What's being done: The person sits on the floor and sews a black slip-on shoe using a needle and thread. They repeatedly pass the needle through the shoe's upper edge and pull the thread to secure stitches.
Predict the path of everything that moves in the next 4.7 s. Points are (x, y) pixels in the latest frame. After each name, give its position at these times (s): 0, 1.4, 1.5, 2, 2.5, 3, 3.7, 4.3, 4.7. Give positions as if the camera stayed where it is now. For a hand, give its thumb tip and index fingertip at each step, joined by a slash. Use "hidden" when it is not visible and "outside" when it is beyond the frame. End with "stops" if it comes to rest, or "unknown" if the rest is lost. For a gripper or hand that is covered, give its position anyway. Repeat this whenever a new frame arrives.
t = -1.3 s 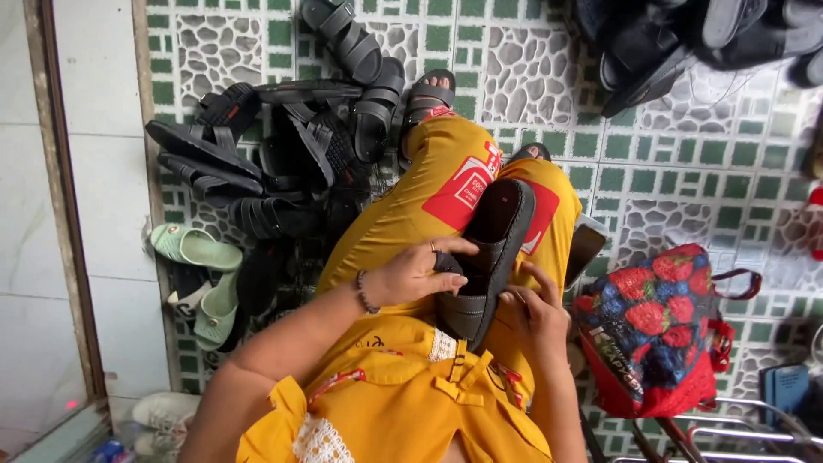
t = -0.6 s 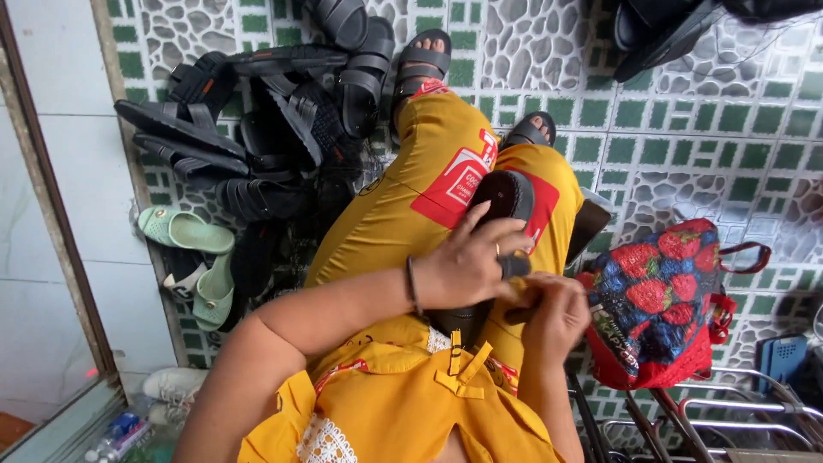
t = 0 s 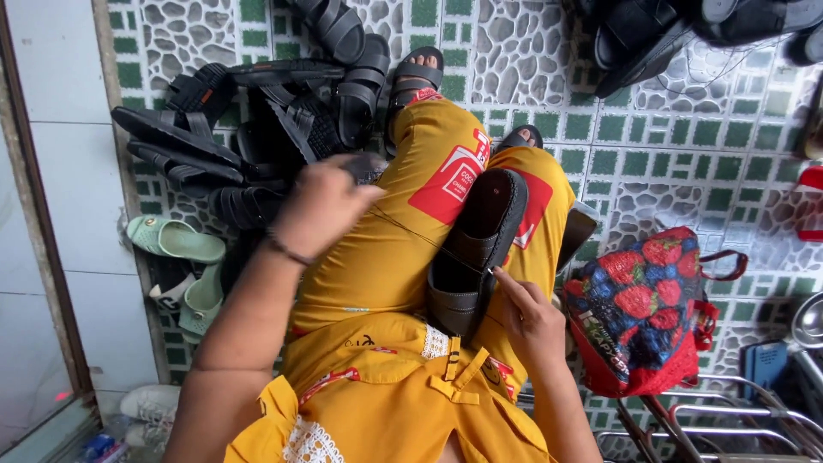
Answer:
sewing awl needle with dark handle: (511, 296) hidden hidden hidden (499, 280) (507, 279) hidden hidden (687, 362)
thin black thread: (424, 238) hidden hidden hidden (480, 271) (482, 267) (527, 279) (443, 250) (380, 228)
left hand: (388, 187)/(379, 172) (473, 254)/(472, 234) (473, 255)/(473, 237) (493, 235)/(488, 237) (469, 272)/(448, 274) (483, 265)/(453, 269) (499, 265)/(489, 254) (481, 290)/(480, 295) (290, 144)/(320, 159)
right hand: (507, 294)/(498, 272) (516, 281)/(503, 263) (517, 286)/(503, 265) (509, 270)/(510, 265) (493, 285)/(502, 269) (499, 286)/(503, 269) (572, 307)/(557, 280) (490, 288)/(481, 270) (756, 345)/(747, 359)

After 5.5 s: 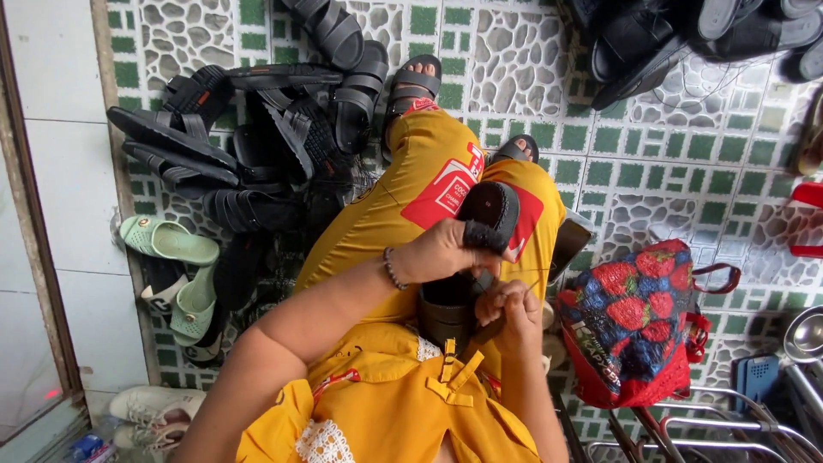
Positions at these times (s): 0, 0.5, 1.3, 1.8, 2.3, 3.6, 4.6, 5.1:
black slip-on sandal with grey straps: (468, 266) (472, 271) (462, 285) (457, 272) (461, 267) (459, 265) stops
sewing awl needle with dark handle: (490, 331) (508, 335) (510, 367) (493, 309) hidden (488, 300) stops
thin black thread: (419, 246) (449, 250) (411, 263) (389, 271) hidden hidden hidden hidden
left hand: (503, 261)/(502, 269) (414, 201)/(415, 212) (465, 291)/(444, 277) (355, 267)/(337, 253) (456, 299)/(433, 285) (327, 124)/(288, 77) (446, 256)/(439, 249) (435, 261)/(459, 229)
right hand: (517, 293)/(500, 304) (524, 293)/(512, 296) (537, 362)/(531, 348) (488, 308)/(481, 285) (489, 308)/(476, 285) (471, 293)/(481, 280) (465, 293)/(469, 279) (472, 297)/(485, 297)

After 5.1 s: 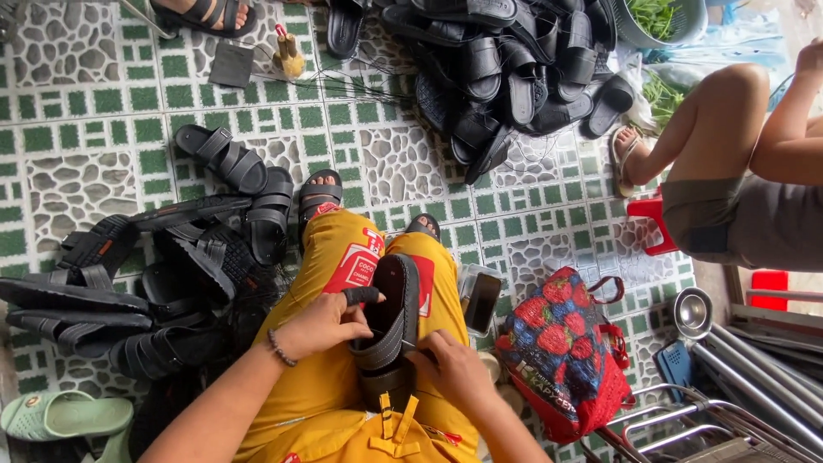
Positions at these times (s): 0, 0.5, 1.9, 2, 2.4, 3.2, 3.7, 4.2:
sewing awl needle with dark handle: (422, 351) (479, 369) (433, 359) (442, 360) (437, 352) (440, 352) (450, 350) (461, 348)
thin black thread: hidden (448, 350) hidden hidden (447, 325) hidden hidden hidden
left hand: (370, 334)/(384, 300) (380, 295)/(372, 299) (385, 333)/(362, 325) (379, 329)/(387, 333) (402, 266)/(409, 262) (401, 315)/(400, 289) (405, 311)/(404, 290) (413, 304)/(417, 280)
right hand: (411, 356)/(422, 353) (452, 378)/(462, 351) (422, 353)/(423, 335) (427, 357)/(423, 353) (423, 333)/(420, 343) (434, 353)/(421, 332) (436, 349)/(420, 329) (447, 358)/(438, 338)

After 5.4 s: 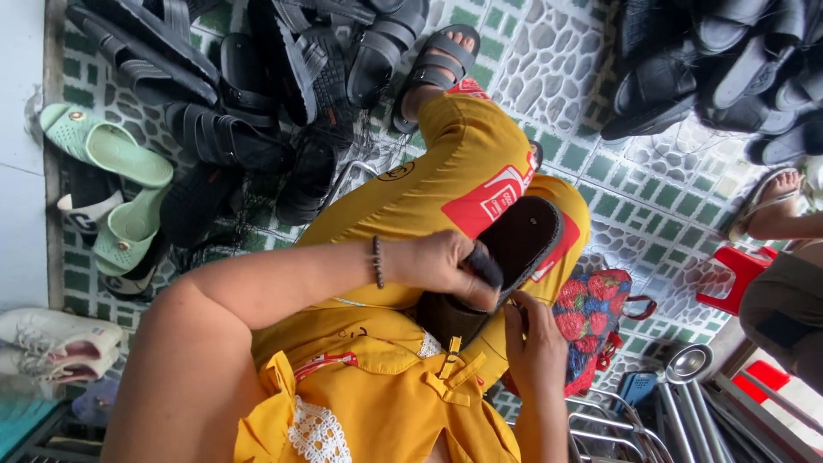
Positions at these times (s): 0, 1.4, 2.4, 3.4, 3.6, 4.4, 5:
black slip-on sandal with grey straps: (491, 273) (491, 277) (503, 294) (502, 274) (498, 272) (493, 280) (513, 282)
sewing awl needle with dark handle: (521, 318) (548, 346) (552, 349) (503, 337) (502, 335) (500, 341) (530, 349)
thin black thread: hidden (531, 308) (492, 266) (476, 267) (479, 266) (503, 253) (526, 241)
left hand: (491, 305)/(498, 292) (496, 260)/(502, 256) (452, 182)/(471, 181) (482, 324)/(492, 324) (470, 317)/(490, 314) (555, 271)/(568, 275) (591, 184)/(591, 180)
right hand: (509, 310)/(515, 295) (537, 363)/(568, 329) (529, 338)/(537, 319) (553, 321)/(536, 320) (545, 311)/(529, 318) (538, 330)/(526, 324) (557, 312)/(538, 308)

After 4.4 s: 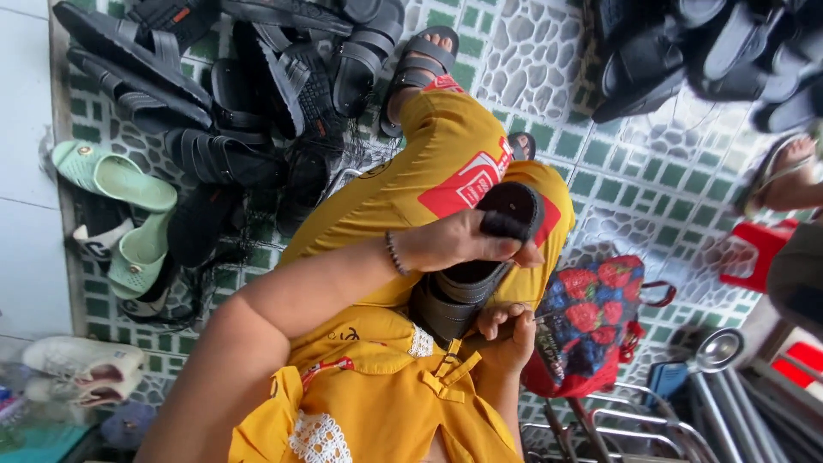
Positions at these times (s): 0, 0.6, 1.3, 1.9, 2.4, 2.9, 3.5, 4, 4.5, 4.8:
black slip-on sandal with grey straps: (473, 266) (492, 265) (480, 262) (478, 263) (478, 277) stops
sewing awl needle with dark handle: (491, 331) (517, 334) (508, 314) (505, 311) (503, 308) (504, 309) (532, 336) (555, 359) (533, 339) (548, 347)
thin black thread: (482, 239) (502, 224) hidden hidden hidden hidden hidden (514, 334) (521, 327) (525, 323)
left hand: (523, 247)/(538, 250) (558, 160)/(558, 156) (469, 284)/(447, 264) (486, 298)/(453, 276) (452, 310)/(462, 300) (467, 268)/(453, 258) (479, 279)/(505, 246) (480, 227)/(470, 222) (490, 265)/(498, 256) (360, 109)/(348, 117)
right hand: (529, 317)/(515, 311) (542, 295)/(523, 292) (500, 309)/(498, 283) (491, 288)/(498, 285) (491, 305)/(498, 283) (491, 304)/(499, 283) (505, 317)/(508, 283) (541, 352)/(555, 328) (513, 337)/(543, 320) (525, 350)/(544, 330)

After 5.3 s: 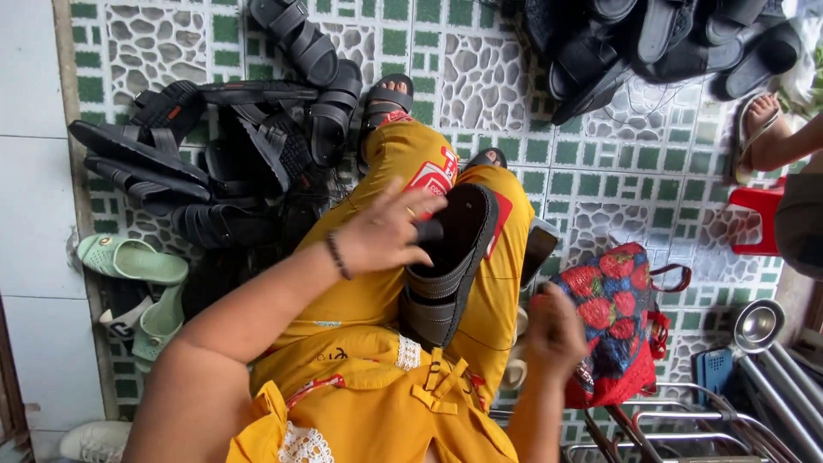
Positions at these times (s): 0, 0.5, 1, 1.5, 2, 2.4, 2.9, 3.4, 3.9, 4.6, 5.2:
black slip-on sandal with grey straps: (447, 265) (445, 259) (453, 252) (448, 260) (443, 258) (445, 259) (441, 264) (431, 256) (442, 261) (446, 262) (442, 268)
sewing awl needle with dark handle: (550, 327) (497, 300) (561, 318) (496, 299) (505, 297) (512, 296) (489, 284) (477, 287) (472, 287) (529, 328) (533, 322)
thin black thread: (498, 307) (498, 316) (498, 324) hidden hidden hidden hidden hidden hidden (448, 231) (494, 308)
left hand: (433, 264)/(419, 231) (501, 222)/(505, 221) (411, 147)/(407, 147) (464, 253)/(458, 225) (472, 250)/(480, 218) (478, 239)/(484, 215) (468, 250)/(475, 227) (414, 298)/(436, 267) (432, 268)/(427, 263) (440, 204)/(456, 183) (451, 251)/(439, 248)
right hand: (534, 298)/(545, 287) (487, 286)/(479, 293) (590, 303)/(576, 299) (487, 296)/(479, 269) (486, 282)/(477, 263) (496, 300)/(494, 279) (474, 287)/(474, 274) (464, 282)/(469, 269) (454, 290)/(469, 270) (511, 322)/(516, 293) (526, 314)/(539, 300)

